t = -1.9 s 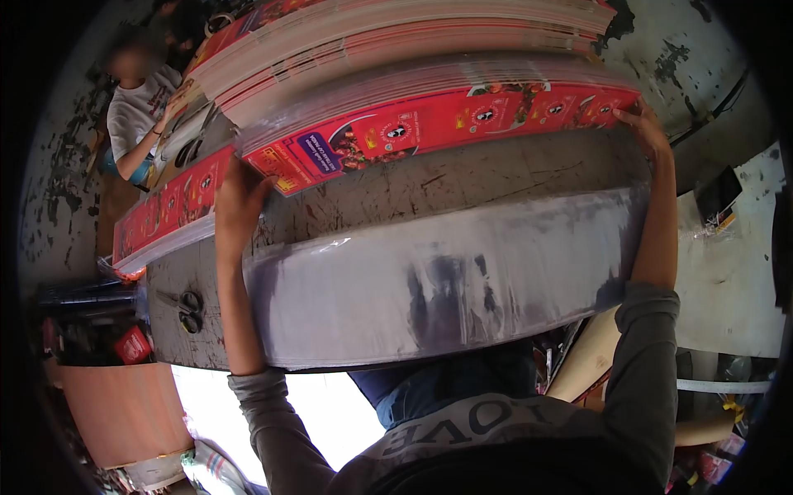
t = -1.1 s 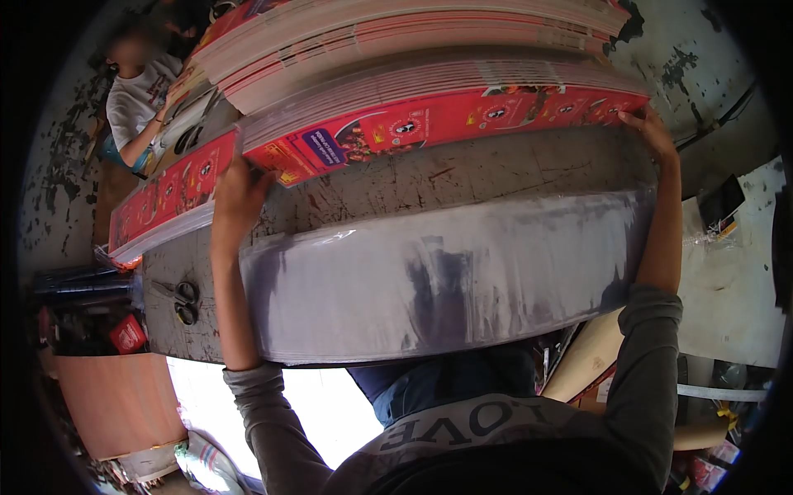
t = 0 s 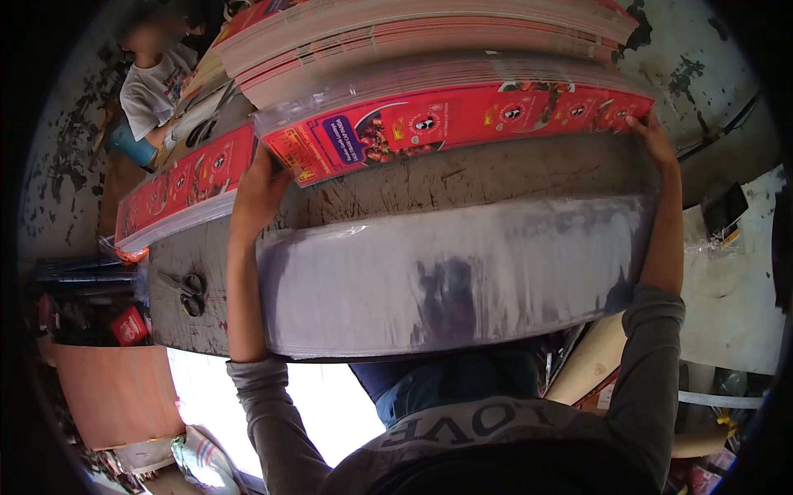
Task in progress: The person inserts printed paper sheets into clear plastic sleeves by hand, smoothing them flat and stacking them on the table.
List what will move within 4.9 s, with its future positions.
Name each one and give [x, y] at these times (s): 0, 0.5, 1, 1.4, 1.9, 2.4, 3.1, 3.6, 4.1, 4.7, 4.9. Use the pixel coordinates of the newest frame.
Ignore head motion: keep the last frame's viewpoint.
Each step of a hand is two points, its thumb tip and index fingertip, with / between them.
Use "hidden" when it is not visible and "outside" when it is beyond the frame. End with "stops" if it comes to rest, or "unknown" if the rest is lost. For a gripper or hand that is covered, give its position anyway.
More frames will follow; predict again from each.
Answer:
bundle of sleeved red printed sheets: [468, 109] [373, 72] [228, 131] [199, 152] [208, 158] stops
left hand: [295, 165]/[280, 137] [152, 173]/[164, 160] [111, 241]/[105, 227] [107, 228]/[114, 214] [147, 223]/[140, 223] [147, 226]/[142, 226] [149, 222]/[143, 223] [156, 219]/[148, 222] [171, 213]/[162, 216] [178, 211]/[170, 214] [176, 210]/[169, 212]
right hand: [629, 115]/[631, 97] [641, 79]/[629, 64] [386, 72]/[387, 69] [301, 110]/[317, 102] [305, 117]/[315, 119] [324, 119]/[333, 125] [328, 121]/[334, 124] [319, 116]/[324, 123] [309, 119]/[312, 127] [314, 120]/[317, 136] [301, 120]/[310, 133]

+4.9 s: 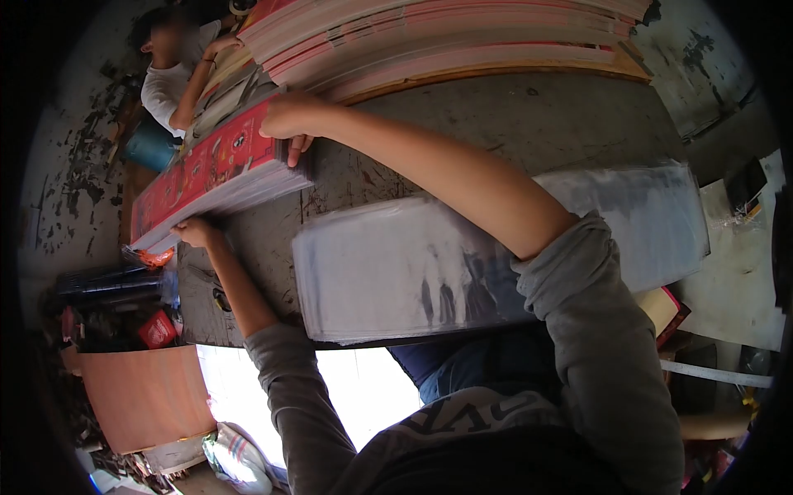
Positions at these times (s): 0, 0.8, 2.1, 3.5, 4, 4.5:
clear plastic sleeve: [477, 265] [477, 265] [477, 265] [508, 260] stops
left hand: [176, 223]/[172, 224] [175, 223]/[170, 231] [498, 271]/[467, 207] [469, 251]/[464, 246] [461, 249]/[456, 245] [461, 246]/[455, 242]
right hand: [264, 130]/[278, 141] [352, 181]/[389, 149] [585, 253]/[594, 193] outside outside outside

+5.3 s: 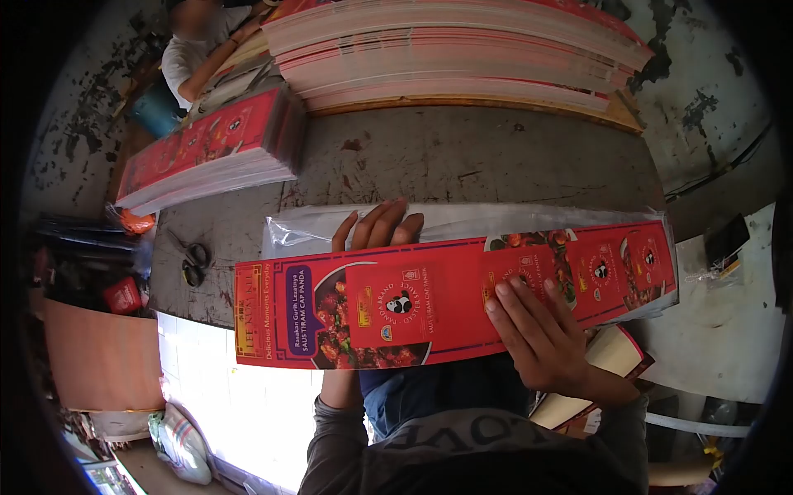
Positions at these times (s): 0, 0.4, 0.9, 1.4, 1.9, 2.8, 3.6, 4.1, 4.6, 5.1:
long red printed sheet: [465, 295] [462, 293] [454, 298] [459, 298] [466, 292] [305, 114] [471, 175] [474, 188] [480, 187] [483, 184]
clear plastic sleeve: [468, 266] [467, 268] [463, 264] [481, 261] [481, 267] [481, 279] [452, 284] [454, 284] [440, 280] [439, 282]
right hand: [495, 339]/[494, 304] [376, 399]/[383, 296] [487, 313]/[534, 227] [402, 328]/[432, 218] [414, 350]/[418, 238] [339, 83]/[404, 78] [586, 181]/[605, 176] [584, 188]/[599, 180] [584, 190]/[601, 173] [586, 192]/[604, 174]

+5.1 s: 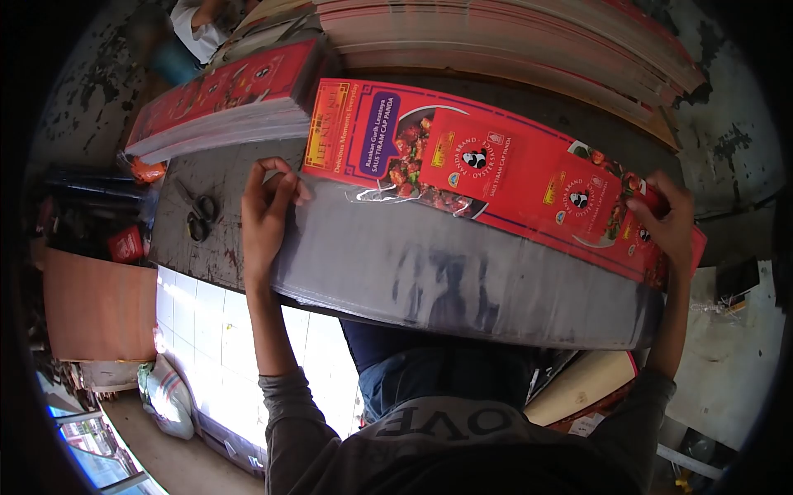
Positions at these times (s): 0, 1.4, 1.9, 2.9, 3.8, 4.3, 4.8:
long red printed sheet: [524, 173] [522, 215] [517, 211] [512, 215] [507, 226] stops
clear plastic sleeve: [471, 270] [508, 269] [508, 269] [503, 271] [503, 265] [496, 264] [497, 262]
left hand: [291, 176]/[291, 172] [322, 185]/[313, 151] [335, 182]/[338, 148] [331, 182]/[331, 147] [326, 177]/[319, 138] [325, 182]/[322, 150] [325, 183]/[324, 155]
right hand: [627, 204]/[647, 190] [651, 266]/[665, 210] [657, 244]/[674, 208] [667, 236]/[678, 220] [667, 234]/[680, 232] stops

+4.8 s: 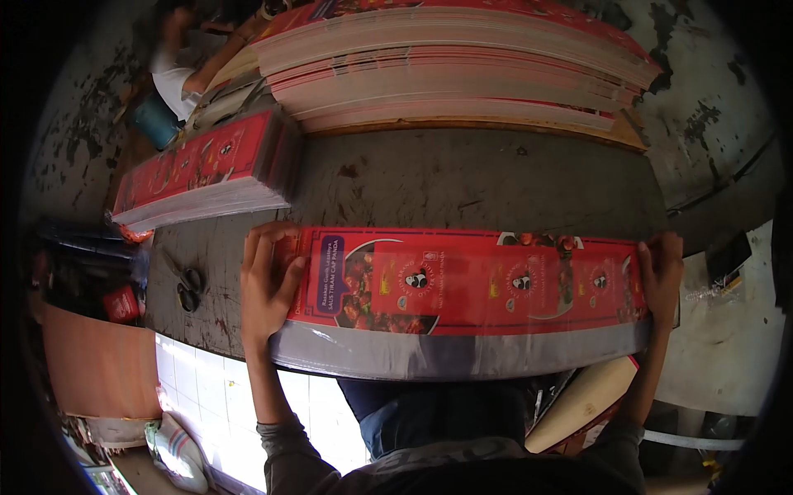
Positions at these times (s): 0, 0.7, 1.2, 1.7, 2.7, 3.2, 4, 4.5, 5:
long red printed sheet: [468, 282] [469, 291] [469, 298] [467, 303] stops
left hand: [297, 260]/[292, 234] [295, 260]/[287, 237] [292, 259]/[289, 246] [288, 254]/[286, 245] [292, 264]/[288, 259] stops
right hand: [643, 243]/[654, 246] [642, 244]/[653, 250] [645, 243]/[653, 250] [645, 242]/[654, 247] [643, 258]/[651, 259] [634, 271]/[650, 264] [631, 281]/[638, 258] [628, 288]/[630, 261] [621, 289]/[639, 265]

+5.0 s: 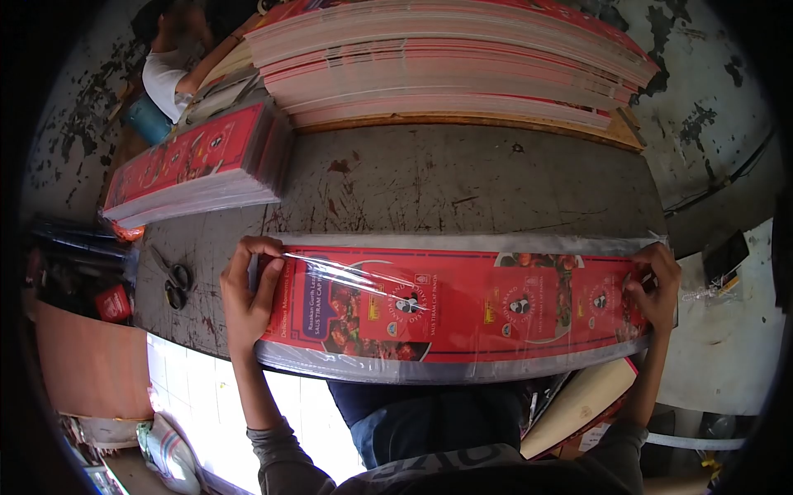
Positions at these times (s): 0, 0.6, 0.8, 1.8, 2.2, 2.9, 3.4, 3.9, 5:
left hand: [275, 260]/[274, 253] [275, 258]/[272, 249] [276, 258]/[273, 251] [276, 258]/[273, 251] [276, 254]/[273, 250] [276, 252]/[273, 251] [275, 250]/[273, 248] [279, 249]/[278, 249] [285, 245]/[277, 244]
right hand: [621, 287]/[638, 263] [659, 254]/[664, 268] [654, 254]/[662, 265] [646, 249]/[657, 261] [646, 249]/[657, 263] [652, 246]/[661, 264] [649, 243]/[658, 257] [651, 244]/[660, 257] [638, 253]/[653, 249]

